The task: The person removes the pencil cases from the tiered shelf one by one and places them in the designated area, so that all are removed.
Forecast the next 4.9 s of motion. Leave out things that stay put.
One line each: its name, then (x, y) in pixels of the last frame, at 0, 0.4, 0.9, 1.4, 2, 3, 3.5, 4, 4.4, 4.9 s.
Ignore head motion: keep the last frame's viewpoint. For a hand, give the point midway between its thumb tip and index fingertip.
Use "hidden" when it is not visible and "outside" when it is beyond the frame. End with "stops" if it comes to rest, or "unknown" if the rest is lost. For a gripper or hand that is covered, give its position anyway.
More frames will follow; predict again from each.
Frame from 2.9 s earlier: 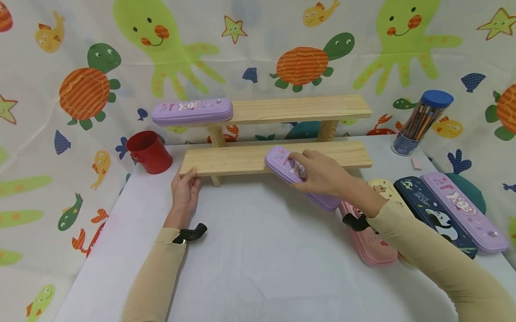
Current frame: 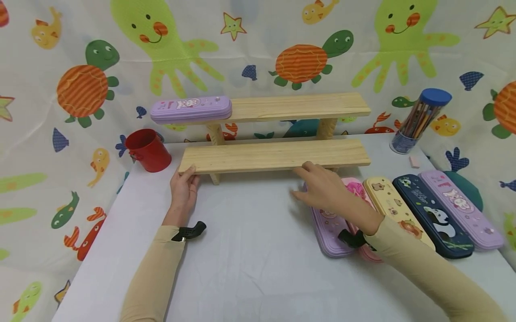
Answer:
purple cartoon pencil case: (191, 109) (191, 109) (191, 109) (191, 109) (190, 109) (206, 112) (218, 119) (237, 135) (251, 152) (263, 176)
right hand: (289, 182) (267, 163) (239, 139) (224, 113) (207, 108) (214, 115) (218, 121) (236, 137) (251, 154) (260, 178)

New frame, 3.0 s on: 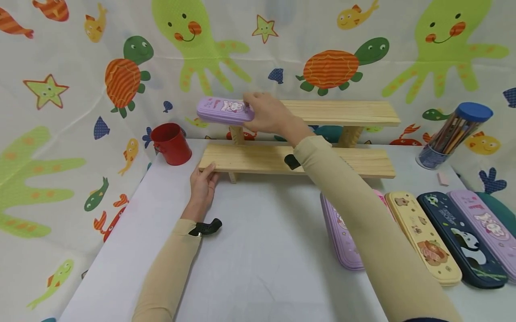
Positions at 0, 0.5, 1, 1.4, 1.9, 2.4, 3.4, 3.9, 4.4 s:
purple cartoon pencil case: (231, 111) (242, 119) (259, 136) (272, 154) (282, 179) (281, 200) (302, 219) (308, 222) (312, 222)
right hand: (239, 115) (243, 121) (259, 138) (272, 157) (280, 181) (280, 205) (291, 221) (297, 223) (300, 221)

